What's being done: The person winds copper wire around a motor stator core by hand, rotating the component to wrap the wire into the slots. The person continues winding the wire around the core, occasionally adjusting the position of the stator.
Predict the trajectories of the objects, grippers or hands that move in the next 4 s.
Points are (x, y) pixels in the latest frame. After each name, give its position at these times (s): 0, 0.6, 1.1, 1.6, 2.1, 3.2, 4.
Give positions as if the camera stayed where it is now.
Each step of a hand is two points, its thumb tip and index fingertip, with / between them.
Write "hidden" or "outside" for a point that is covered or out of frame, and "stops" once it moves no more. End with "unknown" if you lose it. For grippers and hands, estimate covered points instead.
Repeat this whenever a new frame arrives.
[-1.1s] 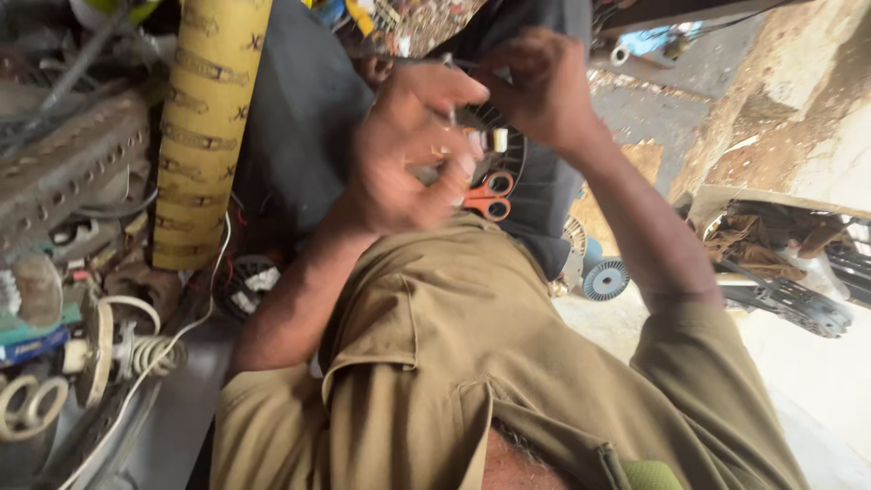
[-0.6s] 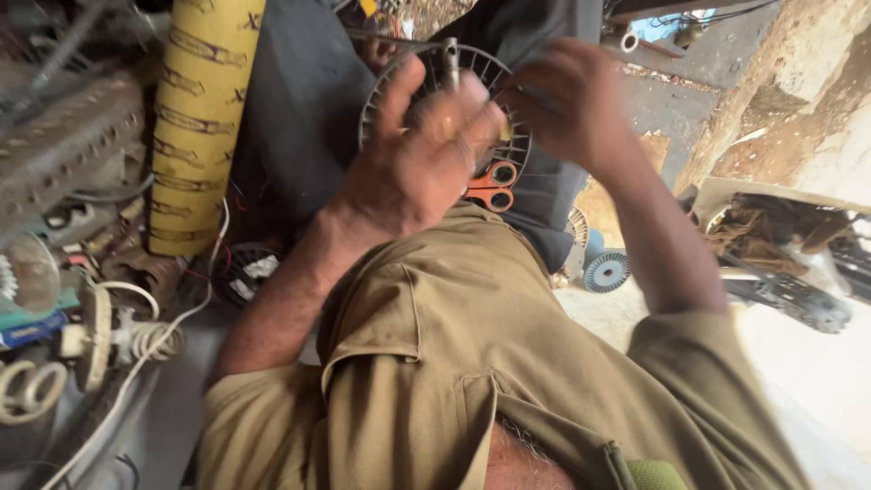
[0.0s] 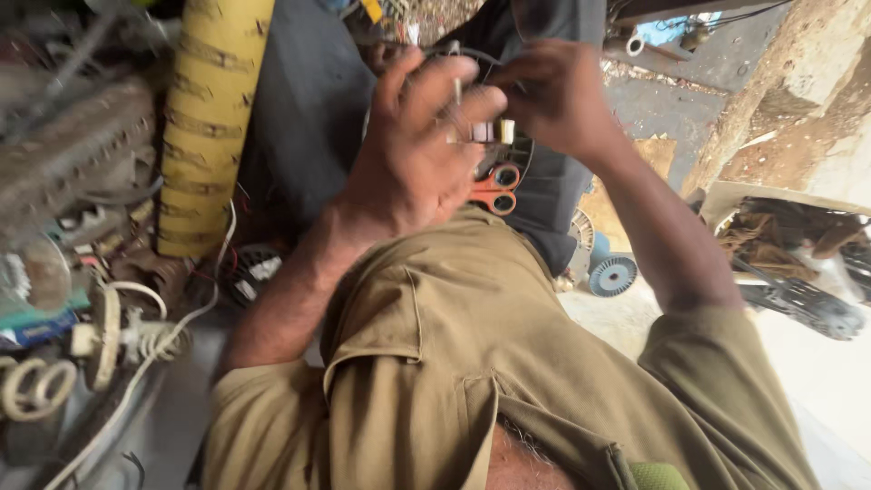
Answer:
motor stator core with metal shaft: (478, 132) (477, 157) (456, 172) (464, 137) (440, 128) (441, 120) (446, 136)
thin copper wire: hidden (535, 39) (440, 88) hidden hidden hidden hidden
left hand: (462, 158)/(462, 147) (460, 183)/(455, 174) (450, 186)/(438, 144) (454, 147)/(447, 145) (432, 132)/(428, 126) (428, 130)/(420, 118) (433, 145)/(429, 133)
right hand: (506, 93)/(503, 84) (502, 98)/(529, 90) (489, 193)/(503, 175) (475, 163)/(490, 148) (453, 140)/(450, 124) (450, 138)/(448, 114) (463, 141)/(465, 113)

